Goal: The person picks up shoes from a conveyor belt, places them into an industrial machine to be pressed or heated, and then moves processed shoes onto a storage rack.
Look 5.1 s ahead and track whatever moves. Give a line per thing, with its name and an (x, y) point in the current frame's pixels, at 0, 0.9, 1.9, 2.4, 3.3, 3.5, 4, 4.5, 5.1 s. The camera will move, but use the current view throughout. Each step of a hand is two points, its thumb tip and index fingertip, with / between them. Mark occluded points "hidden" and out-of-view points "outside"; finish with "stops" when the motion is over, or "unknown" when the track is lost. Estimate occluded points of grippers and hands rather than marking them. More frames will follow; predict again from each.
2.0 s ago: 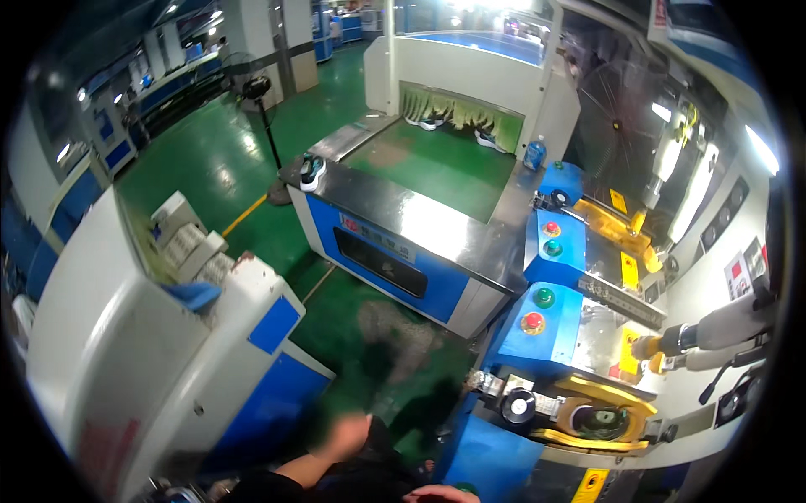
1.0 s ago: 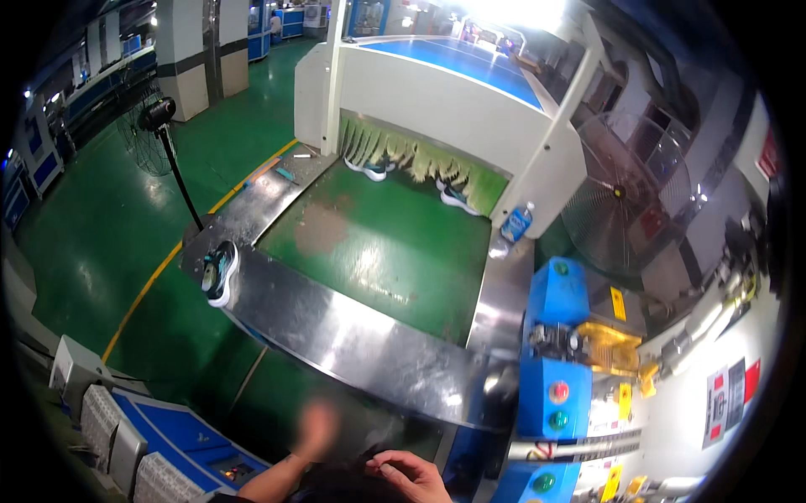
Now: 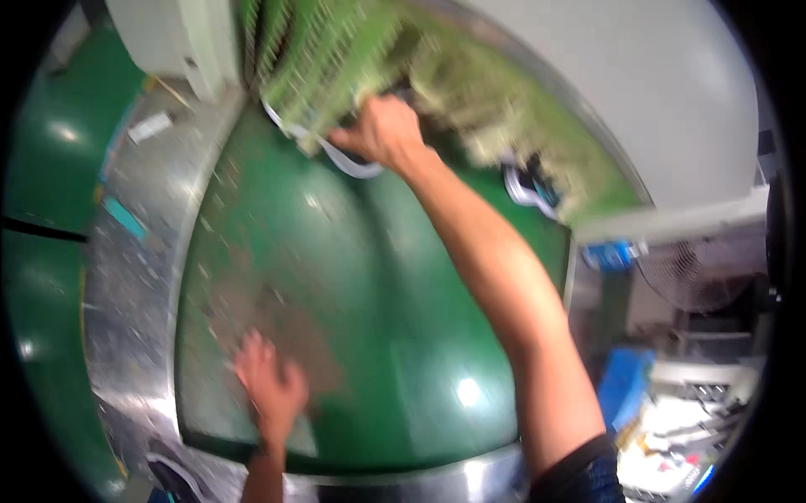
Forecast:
black and teal sneaker: (174, 479) (174, 479) (174, 479) (174, 479) (174, 479) (174, 479) (174, 479) (174, 479) (363, 466)
black and teal sneaker: outside outside (568, 502) outside outside (494, 501) outside (421, 478) outside
black and teal sneaker: (346, 148) outside outside outside outside outside hidden hidden hidden
left hand: (287, 369)/(268, 348) outside/(528, 498) outside/(584, 495) outside outside outside/(486, 497) outside outside (342, 490)/(336, 462)
right hand: (338, 158)/(372, 141) outside outside outside outside (566, 500)/(579, 493) outside outside/(454, 482) outside

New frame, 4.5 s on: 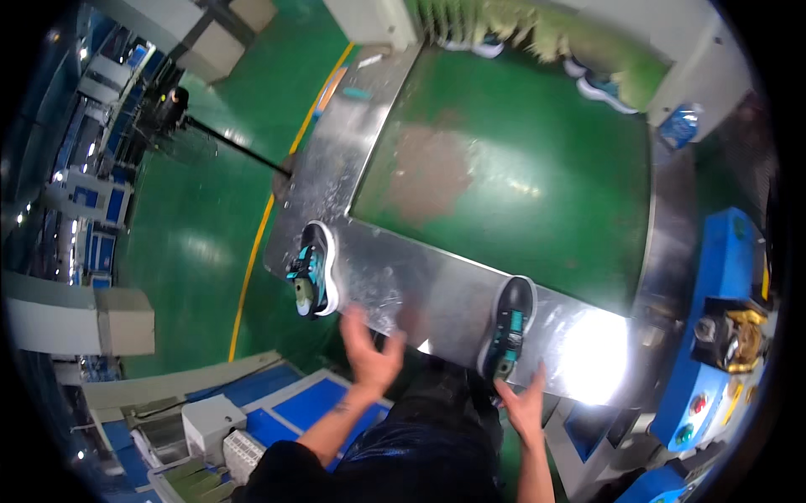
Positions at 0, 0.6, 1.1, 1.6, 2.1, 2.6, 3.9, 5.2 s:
black and teal sneaker: (315, 268) (454, 246) outside outside hidden hidden hidden hidden
black and teal sneaker: (509, 329) (520, 327) outside (238, 491) hidden hidden hidden hidden
black and teal sneaker: (607, 92) (607, 92) (607, 92) (607, 92) (607, 92) (607, 92) (505, 254) (725, 368)
left hand: (398, 334)/(358, 308) (426, 259)/(432, 241) outside outside (429, 421)/(449, 426) (444, 189)/(438, 170) (484, 242)/(511, 258) (569, 375)/(578, 362)
right hand: (502, 381)/(543, 357) (505, 358)/(529, 346) outside (233, 489)/(221, 491) (436, 463)/(455, 464) (540, 257)/(553, 234) (530, 350)/(567, 323) (731, 359)/(734, 377)

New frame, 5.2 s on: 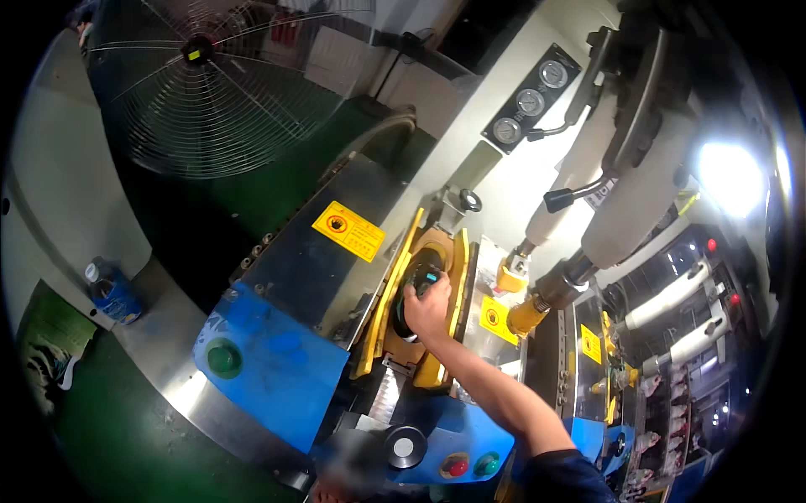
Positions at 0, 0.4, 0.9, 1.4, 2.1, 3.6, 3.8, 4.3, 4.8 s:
black and teal sneaker: hidden hidden hidden (570, 389) (570, 389) (570, 389) (570, 389) (564, 400) (617, 498)
black and teal sneaker: hidden hidden hidden hidden hidden hidden outside (630, 502) (641, 469)
left hand: (354, 497)/(341, 486) (351, 497)/(339, 482) (356, 476)/(339, 462) outside unknown
right hand: (411, 285)/(441, 274) (399, 287)/(432, 274) (453, 473)/(467, 443) outside outside unknown

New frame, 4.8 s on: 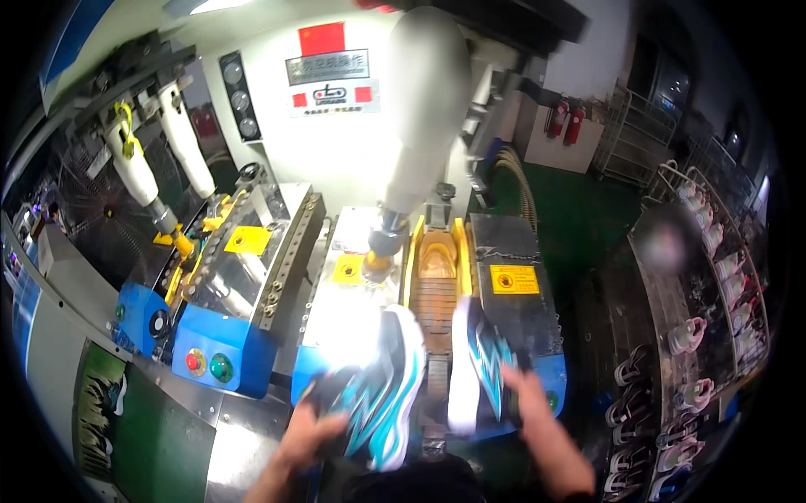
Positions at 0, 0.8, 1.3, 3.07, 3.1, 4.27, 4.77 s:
black and teal sneaker: (374, 392) (284, 473) (294, 456) (207, 475) stops
black and teal sneaker: (481, 367) (435, 291) (440, 286) hidden hidden hidden hidden
black and teal sneaker: (116, 395) (116, 395) (116, 395) (124, 453) (126, 461) (117, 358) (137, 292)
left hand: (354, 425)/(343, 376) (269, 488)/(275, 487) (278, 477)/(277, 470) (172, 502)/(163, 502) (168, 499)/(161, 499) (204, 278)/(193, 265) (164, 269)/(174, 261)
right hand: (500, 366)/(492, 362) (432, 291)/(457, 270) (298, 393)/(296, 366) (146, 455)/(142, 436) (149, 464)/(148, 445) (187, 426)/(204, 396) (199, 341)/(214, 335)

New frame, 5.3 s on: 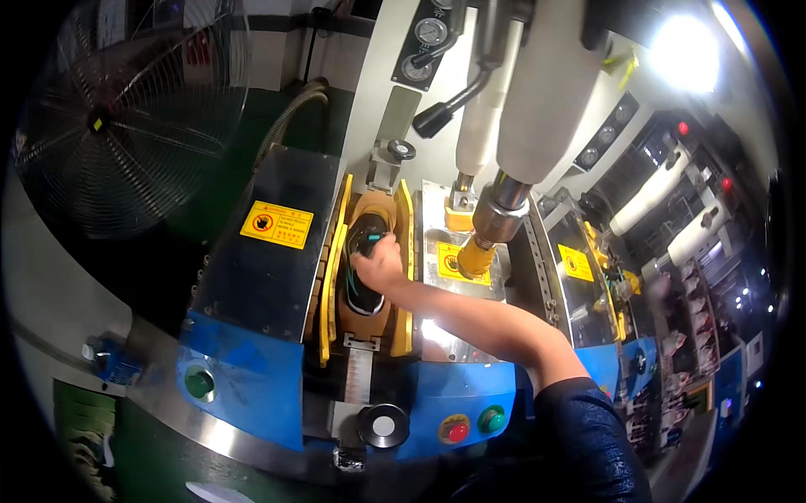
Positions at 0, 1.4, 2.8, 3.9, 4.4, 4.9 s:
black and teal sneaker: (220, 494) outside hidden hidden hidden hidden
black and teal sneaker: (366, 262) (446, 290) stops
right hand: (358, 258)/(383, 240) outside unknown

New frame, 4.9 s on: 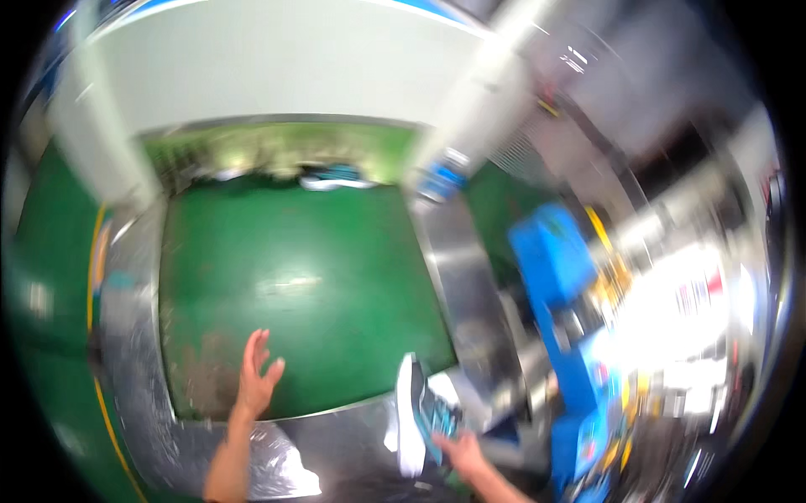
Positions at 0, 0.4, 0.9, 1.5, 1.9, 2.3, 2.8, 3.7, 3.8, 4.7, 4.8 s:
black and teal sneaker: hidden (621, 433) (621, 433) (628, 432) (577, 451) (527, 447) (511, 441) (436, 390) (438, 402) stops
black and teal sneaker: (423, 415) (551, 440) outside outside (617, 425) (615, 422) (640, 431) hidden hidden hidden hidden
black and teal sneaker: (335, 179) (335, 179) (335, 179) (335, 179) (335, 179) (335, 179) (335, 179) (335, 179) (335, 179) (362, 252) (388, 322)
left hand: (275, 373)/(257, 341) (502, 439)/(496, 390) (606, 457)/(606, 430) (620, 431)/(618, 420) (560, 485)/(548, 461) (499, 500)/(499, 473) (493, 440)/(481, 437) (441, 416)/(405, 385) (420, 403)/(388, 373) (210, 317)/(197, 298) (217, 317)/(203, 298)
right hand: (427, 437)/(434, 428) (520, 485)/(525, 439) outside outside (616, 421)/(621, 422) (608, 419)/(617, 419) (608, 415)/(623, 404) (498, 461)/(498, 452) (494, 429)/(491, 421) (367, 257)/(386, 234) (374, 331)/(397, 300)

